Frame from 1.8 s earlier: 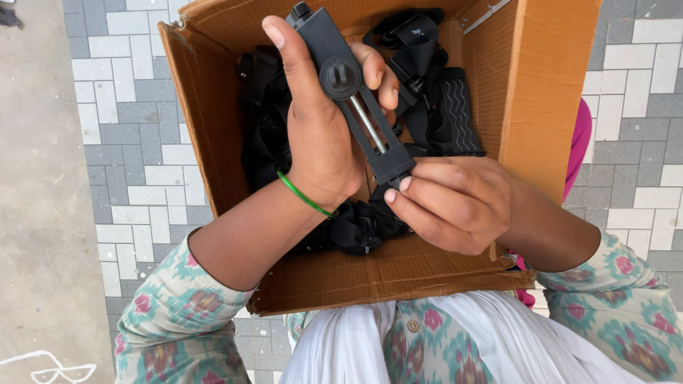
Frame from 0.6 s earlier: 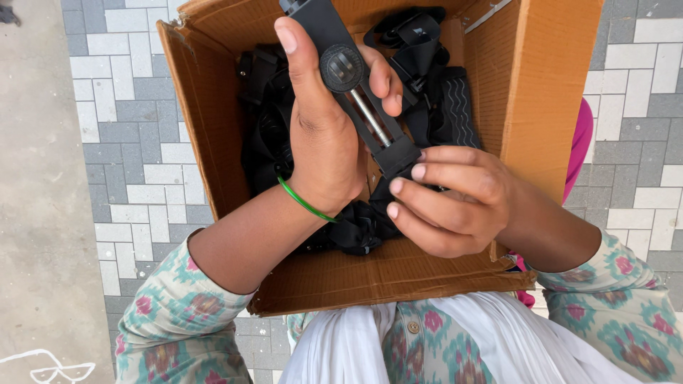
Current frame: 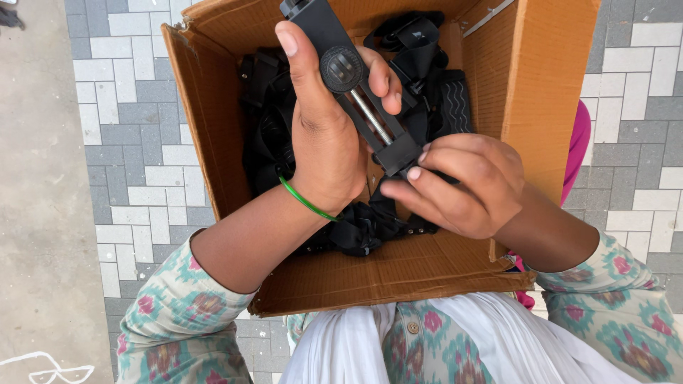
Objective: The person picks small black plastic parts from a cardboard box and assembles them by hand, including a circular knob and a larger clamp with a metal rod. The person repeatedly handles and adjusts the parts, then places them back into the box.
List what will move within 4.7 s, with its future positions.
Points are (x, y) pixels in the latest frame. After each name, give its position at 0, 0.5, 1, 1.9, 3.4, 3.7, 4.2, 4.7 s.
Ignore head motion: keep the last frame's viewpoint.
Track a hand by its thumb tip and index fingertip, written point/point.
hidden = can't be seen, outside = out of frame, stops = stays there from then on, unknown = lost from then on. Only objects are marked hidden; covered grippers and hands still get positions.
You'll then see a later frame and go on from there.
black phone clamp body with round knob: (334, 55) (332, 53) (328, 54) (321, 52) (320, 51) (332, 52) (337, 55) (330, 54)
left hand: (266, 32)/(377, 94) (266, 27)/(378, 98) (257, 29)/(373, 90) (249, 30)/(369, 102) (249, 33)/(366, 102) (267, 21)/(381, 92) (285, 21)/(389, 94) (269, 33)/(376, 98)
right hand: (391, 177)/(411, 171) (399, 171)/(406, 172) (387, 182)/(406, 186) (393, 173)/(431, 172) (382, 192)/(428, 152) (376, 170)/(420, 146) (389, 167)/(427, 147) (393, 158)/(428, 154)

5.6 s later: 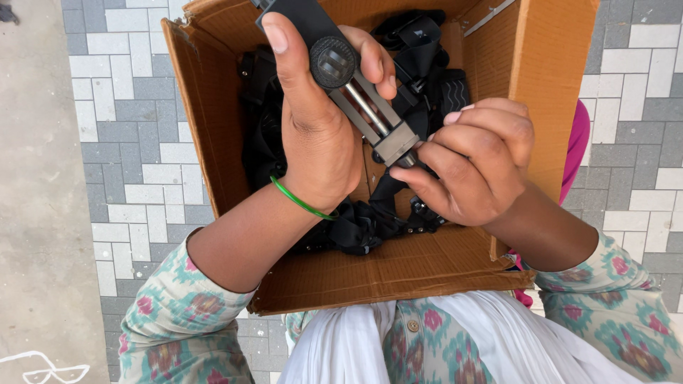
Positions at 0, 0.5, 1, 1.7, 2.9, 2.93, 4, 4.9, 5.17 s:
black phone clamp body with round knob: (323, 49) (327, 51) (330, 52) (331, 52) (325, 48) (325, 48) (325, 46) (330, 45) (330, 33)
black clamp jaw with metal rod: (384, 129) (386, 131) (388, 132) (386, 132) (381, 130) (381, 130) (382, 127) (391, 127) (401, 101)
left hand: (256, 36)/(371, 93) (261, 36)/(373, 95) (266, 42)/(378, 97) (268, 41)/(376, 95) (267, 26)/(373, 90) (266, 25)/(373, 90) (262, 18)/(373, 90) (270, 22)/(380, 81) (281, 0)/(385, 62)
right hand: (383, 172)/(421, 145) (382, 177)/(421, 145) (384, 181)/(420, 144) (383, 170)/(423, 146) (394, 157)/(421, 150) (393, 154)/(423, 151) (383, 174)/(427, 142) (383, 161)/(419, 132) (417, 137)/(419, 90)

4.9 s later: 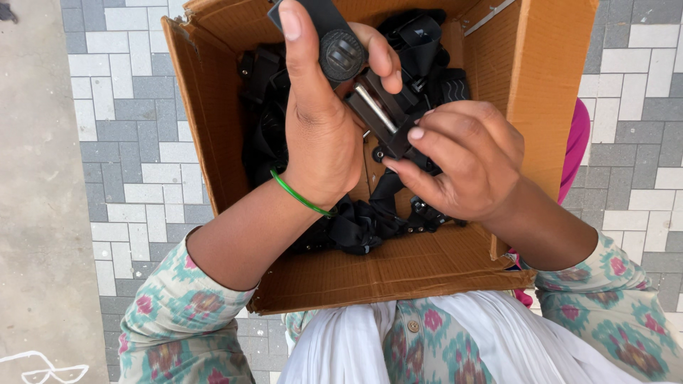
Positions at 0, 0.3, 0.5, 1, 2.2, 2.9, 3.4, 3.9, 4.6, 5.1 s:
black phone clamp body with round knob: (332, 43) (332, 32) (339, 31) (341, 34) (348, 48) (352, 56) (351, 55) (325, 48) (327, 51) (324, 46)
black clamp jaw with metal rod: (393, 126) (403, 100) (418, 93) (396, 117) (383, 140) (386, 144) (390, 143) (382, 124) stops
left hand: (273, 20)/(381, 80) outside/(387, 61) outside/(395, 51) outside/(402, 42) (289, 18)/(389, 98) (317, 17)/(389, 100) (312, 14)/(390, 95) (274, 18)/(370, 87) (276, 37)/(371, 89) (268, 15)/(367, 84)
right hand: (384, 160)/(420, 130) (418, 136)/(421, 89) (451, 116)/(435, 48) (438, 136)/(420, 110) (412, 171)/(405, 134) (414, 169)/(410, 138) (420, 166)/(419, 130) (383, 165)/(421, 139) (381, 166)/(417, 140) (378, 165)/(421, 151)

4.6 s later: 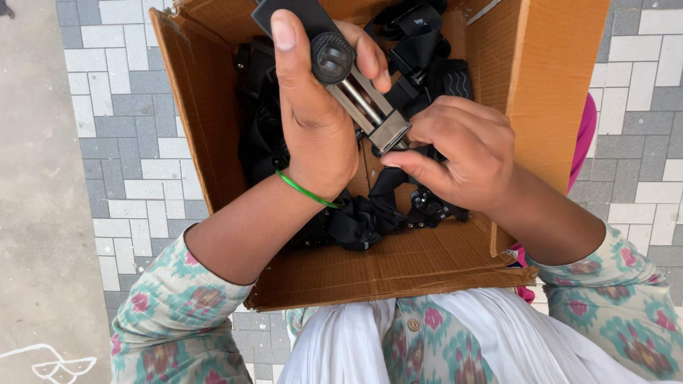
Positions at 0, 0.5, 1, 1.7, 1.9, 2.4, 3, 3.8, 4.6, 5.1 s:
left hand: (267, 31)/(368, 84) (259, 8)/(365, 79) (260, 11)/(364, 83) (257, 14)/(363, 83) (259, 12)/(367, 87) (260, 6)/(364, 84) (257, 9)/(362, 83) (272, 13)/(378, 87) (258, 18)/(367, 88) (263, 20)/(368, 84)
right hand: (380, 163)/(417, 136) (377, 162)/(421, 147) (380, 157)/(418, 134) (390, 147)/(415, 139) (371, 177)/(426, 134) (374, 168)/(423, 143) (378, 184)/(425, 132) (388, 153)/(428, 140) (376, 166)/(416, 145) (374, 158)/(411, 135)

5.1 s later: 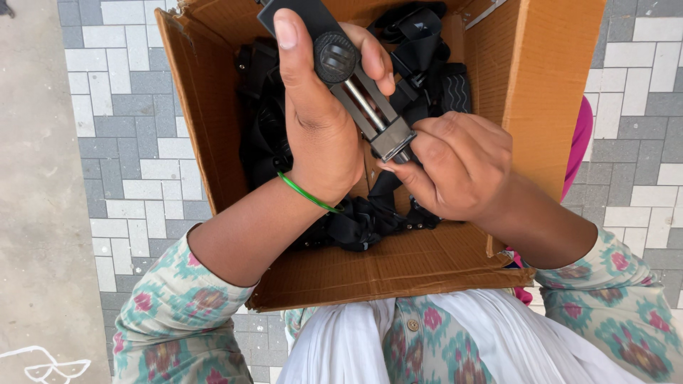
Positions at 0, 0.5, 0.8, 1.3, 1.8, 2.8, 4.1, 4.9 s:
black phone clamp body with round knob: (326, 45) (322, 42) (318, 44) (347, 15) (388, 47) (365, 41) (399, 68) (347, 8)
black clamp jaw with metal rod: (382, 126) (389, 120) (384, 129) (454, 77) (497, 70) (445, 141) (493, 79) (468, 49)
left hand: (270, 23)/(372, 87) (273, 35)/(378, 84) (276, 15)/(379, 85) (341, 4)/outside (392, 66)/outside (326, 49)/(402, 63) (407, 101)/(440, 44) (343, 35)/outside
right hand: (377, 160)/(414, 138) (389, 160)/(413, 144) (386, 163)/(416, 148) (503, 108)/(472, 103) (564, 67)/(501, 94) (443, 210)/(484, 149) (556, 58)/(495, 97) (506, 80)/(525, 43)

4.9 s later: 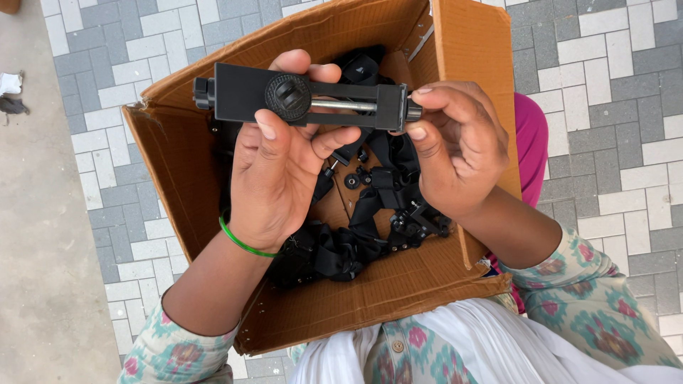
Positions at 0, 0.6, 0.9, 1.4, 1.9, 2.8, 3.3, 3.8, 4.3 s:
black phone clamp body with round knob: (267, 94) (310, 139) (341, 183) (333, 138) (342, 73) (345, 104) (336, 120) (324, 140) hidden
black clamp jaw with metal rod: (374, 107) (424, 159) (433, 144) (402, 111) (417, 88) (382, 87) (410, 95) (378, 115) (332, 155)
left hand: (265, 115)/(302, 71) (349, 177)/(356, 118) (391, 209)/(374, 149) (384, 166)/(356, 107) (328, 111)/(219, 25) (372, 122)/(348, 91) (386, 152)/(346, 124) (358, 163)/(338, 116) (315, 182)/(297, 150)
right hand: (416, 124)/(423, 94) (476, 184)/(455, 145) (493, 118)/(450, 133) (428, 67)/(415, 117) (463, 50)/(431, 88) (401, 42)/(417, 80) (466, 28)/(432, 85) (416, 65)/(407, 95) (411, 165)/(438, 101)

